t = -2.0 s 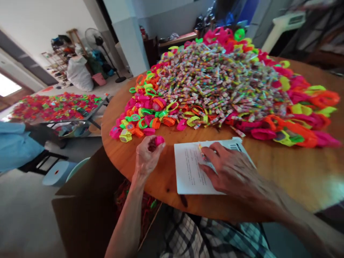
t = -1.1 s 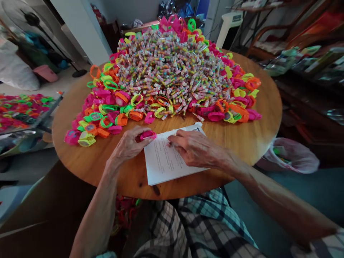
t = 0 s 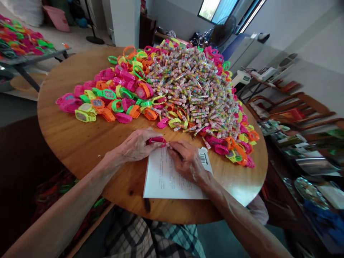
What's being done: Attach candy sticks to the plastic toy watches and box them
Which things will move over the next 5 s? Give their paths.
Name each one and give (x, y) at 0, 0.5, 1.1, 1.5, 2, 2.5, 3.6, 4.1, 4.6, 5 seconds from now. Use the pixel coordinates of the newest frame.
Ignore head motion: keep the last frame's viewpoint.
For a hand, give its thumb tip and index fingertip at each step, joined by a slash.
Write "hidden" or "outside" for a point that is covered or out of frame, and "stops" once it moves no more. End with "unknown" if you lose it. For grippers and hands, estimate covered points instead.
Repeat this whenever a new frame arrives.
pink toy watch: (157, 141) (159, 143) (158, 142) (158, 143) (159, 145) (158, 145) (159, 144) (24, 161) hidden hidden
wrapped candy stick: (168, 145) (169, 145) (167, 146) (169, 145) hidden hidden hidden (64, 150) hidden hidden
pink toy watch: (162, 123) (162, 123) (162, 123) (162, 123) (162, 123) (162, 123) (162, 123) (162, 123) (158, 135) (163, 137)
left hand: (163, 145)/(164, 143) (158, 129)/(157, 126) (163, 144)/(166, 140) (158, 144)/(165, 139) (160, 146)/(165, 145) (163, 150)/(166, 145) (163, 146)/(164, 142) (33, 161)/(29, 152) (109, 134)/(112, 123) (160, 136)/(155, 133)

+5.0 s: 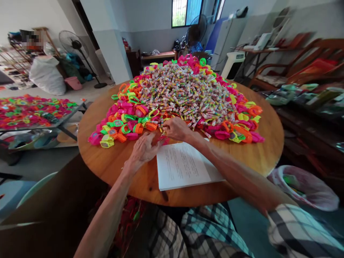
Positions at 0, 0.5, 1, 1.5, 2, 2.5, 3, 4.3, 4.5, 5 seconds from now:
pink toy watch: (164, 140) (152, 142) (152, 143) (155, 137) (163, 140) (165, 144) (165, 144) (166, 144) (166, 145) (153, 145)
wrapped candy stick: hidden (160, 138) (165, 136) (175, 144) (174, 145) (172, 143) (172, 144) hidden hidden (161, 143)
left hand: (161, 140)/(158, 140) (148, 143)/(148, 145) (145, 135)/(140, 143) (156, 134)/(158, 131) (161, 136)/(160, 141) (164, 140)/(164, 142) (163, 141)/(161, 148) (167, 139)/(164, 147) (166, 138)/(163, 146) (155, 137)/(148, 150)
right hand: (166, 128)/(167, 132) (165, 137)/(162, 138) (171, 138)/(171, 143) (179, 147)/(180, 152) (178, 149)/(175, 149) (174, 144)/(177, 150) (176, 148)/(174, 149) (180, 153)/(179, 155) (179, 152)/(178, 155) (174, 150)/(170, 143)

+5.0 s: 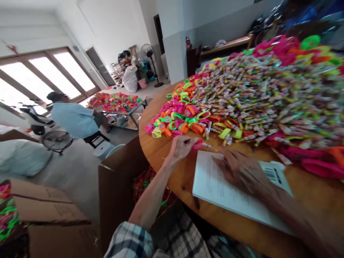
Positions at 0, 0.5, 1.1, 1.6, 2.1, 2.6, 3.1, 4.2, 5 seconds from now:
pink toy watch: (197, 145) (137, 173) hidden hidden hidden hidden hidden hidden hidden
wrapped candy stick: (207, 145) (137, 164) hidden hidden hidden hidden hidden hidden hidden
yellow toy watch: (156, 133) (156, 133) (157, 132) (167, 142) (192, 142) (202, 150) (203, 148) (204, 149) (206, 149)
wrapped candy stick: hidden hidden hidden hidden hidden hidden (227, 143) (215, 152) (214, 155)
left hand: (202, 138)/(191, 148) (133, 165)/(129, 166) (161, 134)/(159, 134) (167, 147)/(166, 139) (194, 148)/(195, 139) (198, 153)/(210, 145) (206, 150)/(210, 142) (206, 151)/(210, 145) (206, 150)/(211, 145)
right hand: (222, 159)/(218, 150) (220, 159)/(221, 156) (222, 159)/(221, 156) (223, 159)/(223, 157) (234, 145)/(229, 146) (234, 146)/(230, 146) (227, 143)/(231, 149) (218, 157)/(217, 159) (219, 164)/(217, 165)

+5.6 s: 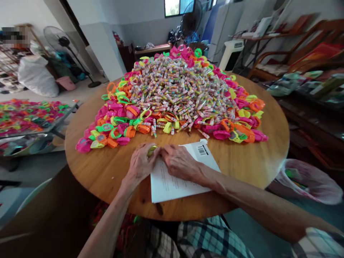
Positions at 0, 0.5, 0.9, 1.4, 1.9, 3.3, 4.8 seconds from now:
yellow toy watch: (152, 150) (154, 149) (152, 148) (68, 200) hidden hidden hidden
wrapped candy stick: (162, 153) (161, 152) (161, 151) (96, 193) hidden hidden hidden
yellow toy watch: (167, 128) (167, 128) (167, 128) (167, 128) (154, 148) (155, 147) (154, 150)
wrapped candy stick: hidden hidden hidden hidden hidden (167, 138) (163, 153)
left hand: (158, 149)/(156, 156) (159, 149)/(156, 154) (157, 148)/(154, 153) (83, 191)/(81, 194) (138, 158)/(138, 152) (157, 151)/(156, 150) (158, 154)/(160, 147)
right hand: (167, 160)/(164, 159) (167, 162)/(166, 161) (165, 152)/(167, 154) (166, 130)/(164, 133) (163, 150)/(159, 148) (172, 139)/(169, 141) (169, 156)/(164, 158)

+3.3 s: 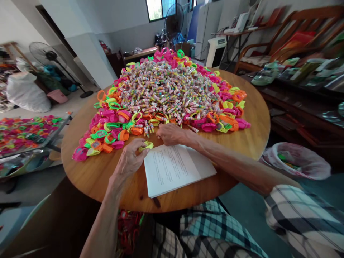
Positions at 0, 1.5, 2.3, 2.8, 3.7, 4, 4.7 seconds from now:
yellow toy watch: (147, 145) (147, 149) (146, 149) (78, 214) hidden hidden hidden
wrapped candy stick: (159, 137) (156, 150) (155, 149) (79, 203) hidden hidden hidden
orange toy watch: (136, 130) (136, 130) (136, 130) (136, 130) (134, 135) (136, 147) (151, 147)
left hand: (149, 149)/(149, 149) (150, 152)/(152, 145) (149, 151)/(151, 145) (73, 203)/(67, 199) (140, 140)/(135, 145) (138, 150)/(136, 153) (154, 149)/(157, 143)
right hand: (164, 137)/(162, 140) (161, 153)/(157, 156) (158, 157)/(159, 156) (177, 135)/(177, 137) (174, 133)/(174, 134) (174, 135)/(169, 137) (173, 158)/(172, 159)

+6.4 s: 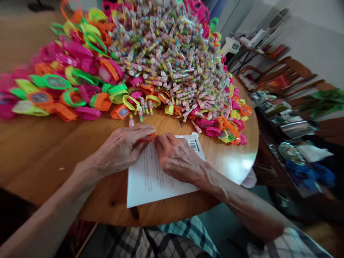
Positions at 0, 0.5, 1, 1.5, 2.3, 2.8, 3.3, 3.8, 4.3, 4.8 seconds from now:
orange toy watch: (149, 137) (6, 177) hidden hidden hidden hidden hidden hidden hidden hidden
wrapped candy stick: (129, 143) (61, 155) hidden hidden hidden hidden hidden hidden hidden hidden
orange toy watch: (121, 112) (121, 112) (121, 112) (117, 115) (148, 140) (150, 136) (149, 135) (147, 117) (146, 129) (143, 135)
wrapped candy stick: (131, 120) (131, 120) (137, 115) (143, 110) hidden hidden hidden hidden (161, 145) (158, 139)
left hand: (148, 140)/(159, 133) (24, 182)/(13, 160) (80, 150)/(81, 132) (125, 114)/(121, 111) (151, 138)/(148, 139) (154, 136)/(156, 124) (150, 131)/(156, 131) (155, 124)/(159, 117) (150, 136)/(150, 123) (148, 141)/(150, 132)
right hand: (162, 151)/(161, 153) (158, 130)/(155, 135) (137, 131)/(133, 133) (150, 109)/(146, 116) (165, 148)/(161, 147) (166, 149)/(161, 148) (165, 148)/(161, 145) (166, 149)/(162, 148) (167, 148)/(162, 146) (162, 141)/(159, 146)

